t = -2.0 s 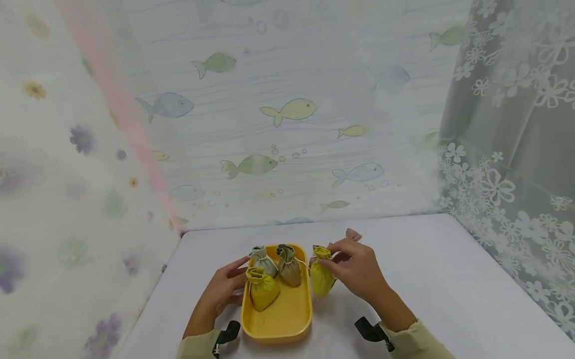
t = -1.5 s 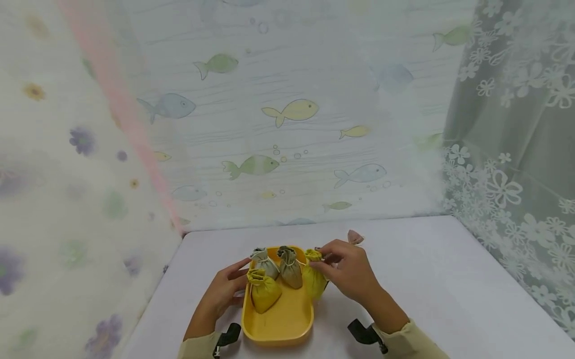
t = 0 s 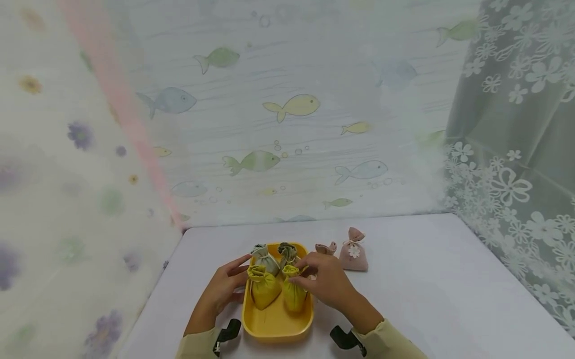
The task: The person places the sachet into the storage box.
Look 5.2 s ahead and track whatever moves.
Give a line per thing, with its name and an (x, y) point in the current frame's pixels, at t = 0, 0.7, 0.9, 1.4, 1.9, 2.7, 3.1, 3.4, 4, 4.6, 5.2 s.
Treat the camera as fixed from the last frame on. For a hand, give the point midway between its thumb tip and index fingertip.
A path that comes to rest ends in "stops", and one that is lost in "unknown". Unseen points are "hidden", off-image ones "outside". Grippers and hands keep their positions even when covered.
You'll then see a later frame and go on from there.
pink drawstring sachet: (325, 250) (325, 250) (325, 250) (325, 250) (325, 250) (322, 264) stops
right hand: (289, 276) (289, 280) (290, 278) (296, 270) (313, 255) (323, 249) (325, 248) (324, 249) (326, 245) (327, 242) (323, 241)

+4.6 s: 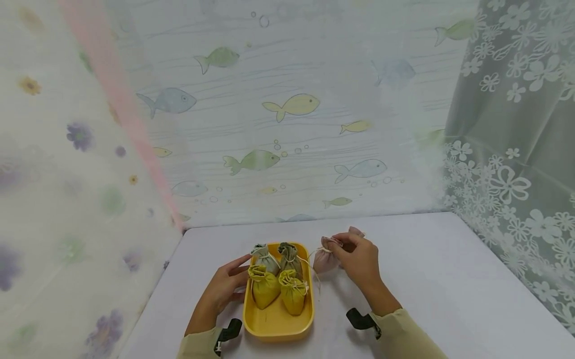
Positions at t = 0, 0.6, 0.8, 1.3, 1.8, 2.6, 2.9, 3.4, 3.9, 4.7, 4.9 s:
pink drawstring sachet: (325, 258) (323, 259) (320, 260) (312, 266) (301, 278) (279, 302) (266, 312) (261, 316) (263, 317) stops
right hand: (327, 241) (323, 240) (322, 240) (312, 246) (298, 258) (274, 282) (263, 293) (257, 297) (259, 300) (287, 270) (303, 255)

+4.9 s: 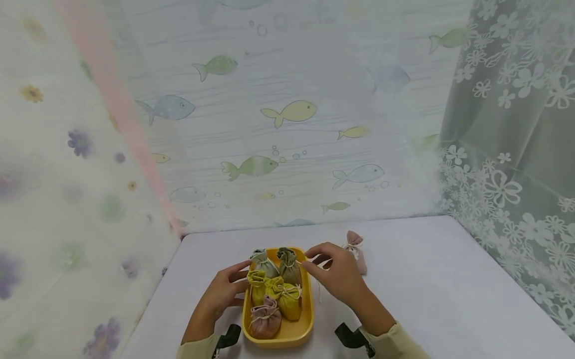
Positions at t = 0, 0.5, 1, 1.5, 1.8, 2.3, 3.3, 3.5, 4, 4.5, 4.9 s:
pink sachet with white flower: (357, 255) (357, 255) (357, 255) (350, 257) (350, 258) (347, 261) (349, 259) (348, 260) (344, 262) (341, 267) (341, 276)
right hand: (301, 259) (330, 240) (350, 236) (354, 240) (352, 241) (347, 243) (345, 242) (346, 241) (340, 242) (331, 244) (322, 252)

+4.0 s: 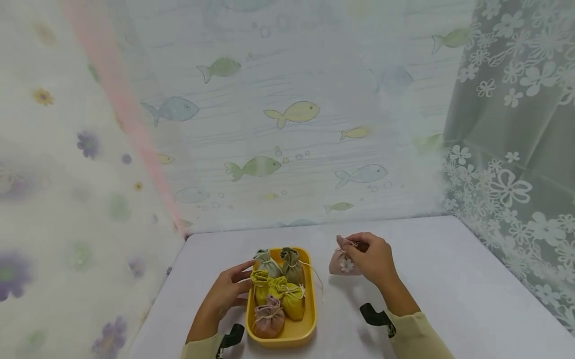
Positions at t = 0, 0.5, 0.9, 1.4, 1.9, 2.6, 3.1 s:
pink sachet with white flower: (342, 259) (336, 262) (331, 270) (319, 284) (307, 299) (298, 315) (297, 319)
right hand: (342, 242) (334, 244) (325, 252) (313, 264) (298, 280) (289, 293) (290, 297)

